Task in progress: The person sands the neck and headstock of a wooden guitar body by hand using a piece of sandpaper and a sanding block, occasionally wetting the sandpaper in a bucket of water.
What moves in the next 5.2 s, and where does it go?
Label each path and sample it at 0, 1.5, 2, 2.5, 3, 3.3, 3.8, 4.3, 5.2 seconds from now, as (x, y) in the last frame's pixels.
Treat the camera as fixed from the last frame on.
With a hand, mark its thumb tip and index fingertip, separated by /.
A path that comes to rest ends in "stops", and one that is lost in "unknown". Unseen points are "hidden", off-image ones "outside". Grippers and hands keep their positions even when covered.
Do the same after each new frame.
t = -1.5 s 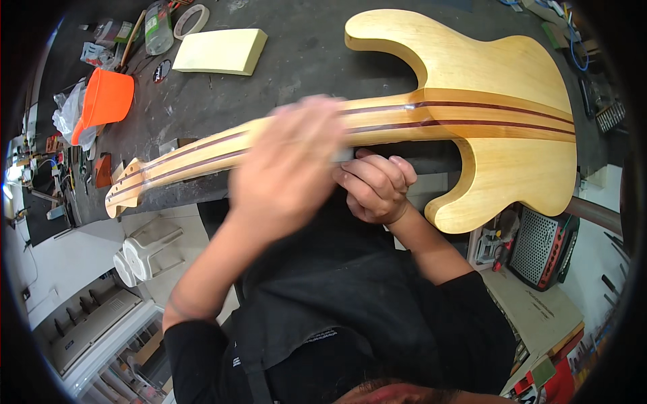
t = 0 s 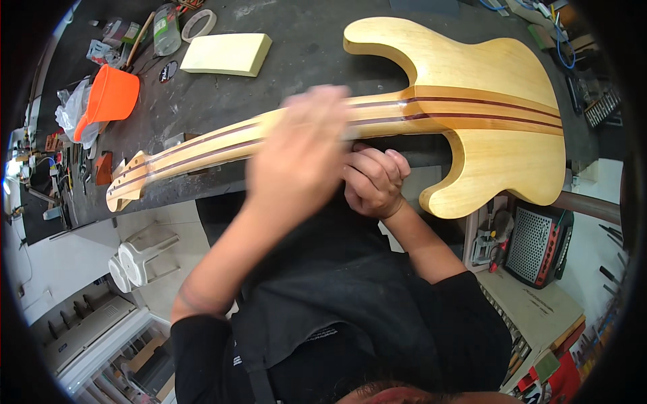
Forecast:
gray sandpaper with yellow backing: (308, 119) (347, 105) (352, 107) (319, 116) (273, 116) (371, 104) (234, 128) (252, 131) (188, 206)
left hand: (332, 139)/(349, 101) (375, 134)/(393, 101) (370, 155)/(397, 118) (346, 159)/(359, 114) (306, 139)/(307, 97) (392, 138)/(397, 92) (251, 150)/(257, 112) (267, 153)/(282, 122) (180, 199)/(158, 187)
right hand: (346, 174)/(335, 163) (364, 175)/(375, 146) (373, 168)/(376, 144) (376, 170)/(371, 149) (368, 168)/(360, 150) (368, 169)/(365, 147) (370, 176)/(360, 157) (402, 163)/(418, 117) (337, 142)/(343, 95)

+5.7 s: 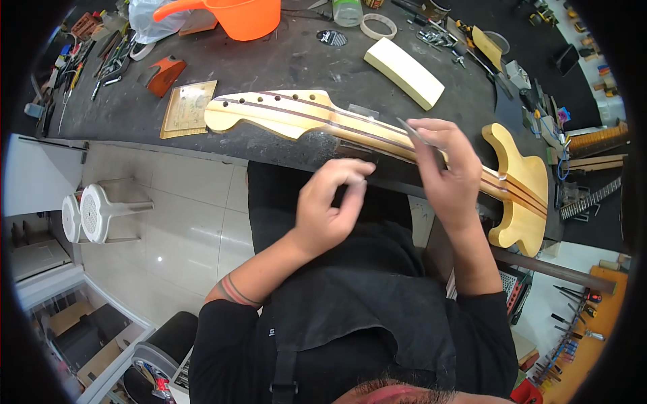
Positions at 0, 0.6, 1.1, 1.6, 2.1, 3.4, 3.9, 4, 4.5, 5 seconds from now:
gray sandpaper with yellow backing: (420, 136) (366, 133) (361, 131) (353, 123) (366, 136) (361, 131) (365, 134) (354, 127) (369, 144) (349, 122)
wooden guitar with striped neck: (482, 178) (482, 178) (463, 171) stops
left hand: (358, 181)/(356, 179) (207, 136)/(181, 129) (223, 106)/(229, 78) (224, 106)/(241, 78) (245, 102)/(253, 87) (240, 117)/(243, 85) stops
right hand: (414, 137)/(420, 134) (371, 146)/(361, 127) (368, 156)/(351, 123) (352, 141)/(341, 111) (362, 152)/(350, 126) (365, 151)/(352, 121) (365, 152)/(349, 126) (359, 146)/(342, 120) (373, 159)/(357, 135) (349, 142)/(337, 112)

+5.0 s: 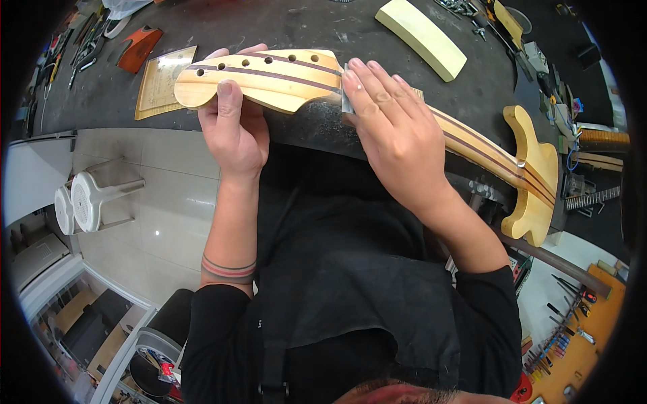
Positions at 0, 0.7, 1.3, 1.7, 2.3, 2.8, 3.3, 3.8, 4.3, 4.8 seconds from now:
gray sandpaper with yellow backing: (360, 91) (366, 98) (356, 87) (364, 101) (356, 87) (361, 83) (359, 76) (366, 89) (360, 76) (363, 81)
wooden guitar with striped neck: (479, 153) (477, 151) (478, 148) (484, 149) (478, 144) (472, 146) stops
left hand: (219, 82)/(226, 48) (219, 82)/(225, 49) (218, 84)/(222, 51) (217, 87)/(219, 55) (221, 85)/(227, 52) (230, 86)/(233, 51) (232, 86)/(234, 49) (235, 84)/(237, 48) (231, 85)/(234, 49) (237, 82)/(234, 50)
right hand: (359, 114)/(345, 78) (359, 130)/(355, 83) (349, 109)/(338, 73) (364, 119)/(351, 85) (348, 113)/(349, 63) (353, 103)/(351, 68) (348, 96)/(344, 52) (355, 114)/(353, 70) (354, 92)/(345, 51) (355, 100)/(352, 61)

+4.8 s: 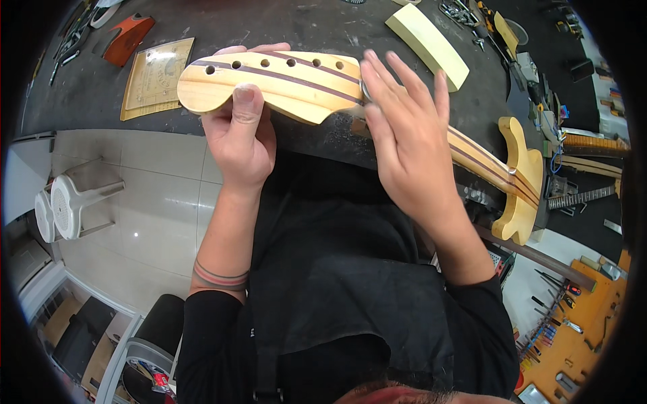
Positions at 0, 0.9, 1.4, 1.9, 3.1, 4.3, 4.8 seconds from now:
gray sandpaper with yellow backing: (376, 89) (380, 104) (372, 82) (386, 106) (377, 101) (491, 129) (490, 129)
wooden guitar with striped neck: (479, 162) (479, 160) (482, 165) (484, 165) (488, 172) (465, 150) (465, 150)
left hand: (244, 82)/(240, 45) (239, 84)/(235, 48) (239, 81)/(240, 43) (241, 82)/(237, 46) (234, 84)/(237, 47) (398, 176)/(385, 95) (334, 150)/(348, 85)
right hand: (367, 108)/(366, 67) (374, 129)/(364, 75) (361, 98)/(359, 53) (371, 128)/(374, 86) (360, 127)/(363, 82) (519, 134)/(498, 110) (517, 130)/(497, 111)

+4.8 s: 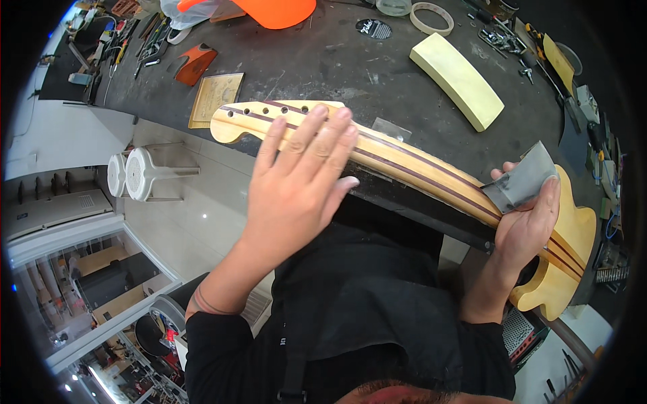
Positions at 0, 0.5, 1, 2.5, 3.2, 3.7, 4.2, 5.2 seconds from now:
gray sandpaper with yellow backing: (522, 179) (519, 170) (513, 153) (401, 179) (396, 183) (397, 184) (399, 187) (337, 169)
left hand: (343, 183)/(349, 126) (450, 236)/(471, 190) (395, 303)/(424, 285) (355, 160)/(360, 146) (380, 200)/(390, 154) (379, 193)/(403, 172) (379, 176)/(390, 159) (304, 139)/(301, 145)
right hand: (553, 182)/(532, 157) (548, 165)/(529, 153) (529, 146)/(537, 132) (428, 222)/(440, 135) (399, 202)/(406, 183) (405, 183)/(430, 157) (399, 188)/(413, 181) (325, 159)/(341, 145)

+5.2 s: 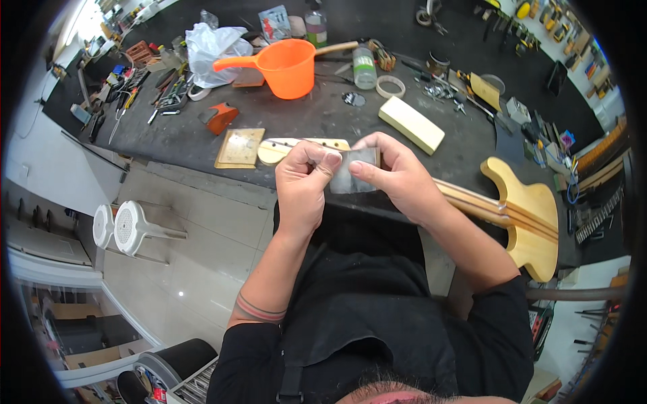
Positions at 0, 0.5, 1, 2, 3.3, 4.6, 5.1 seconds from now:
gray sandpaper with yellow backing: (353, 171) (276, 53) (292, 75) hidden hidden hidden hidden
left hand: (335, 153)/(332, 157) (248, 74)/(232, 62) (240, 111)/(239, 105) (241, 139)/(242, 135) (254, 143)/(254, 138) (248, 149)/(246, 145) (252, 141)/(255, 139)
right hand: (347, 163)/(352, 159) (275, 55)/(276, 45) (301, 68)/(300, 73) (289, 81)/(297, 79) (296, 80)/(294, 81) (295, 85)/(291, 85) (300, 81)/(296, 81)

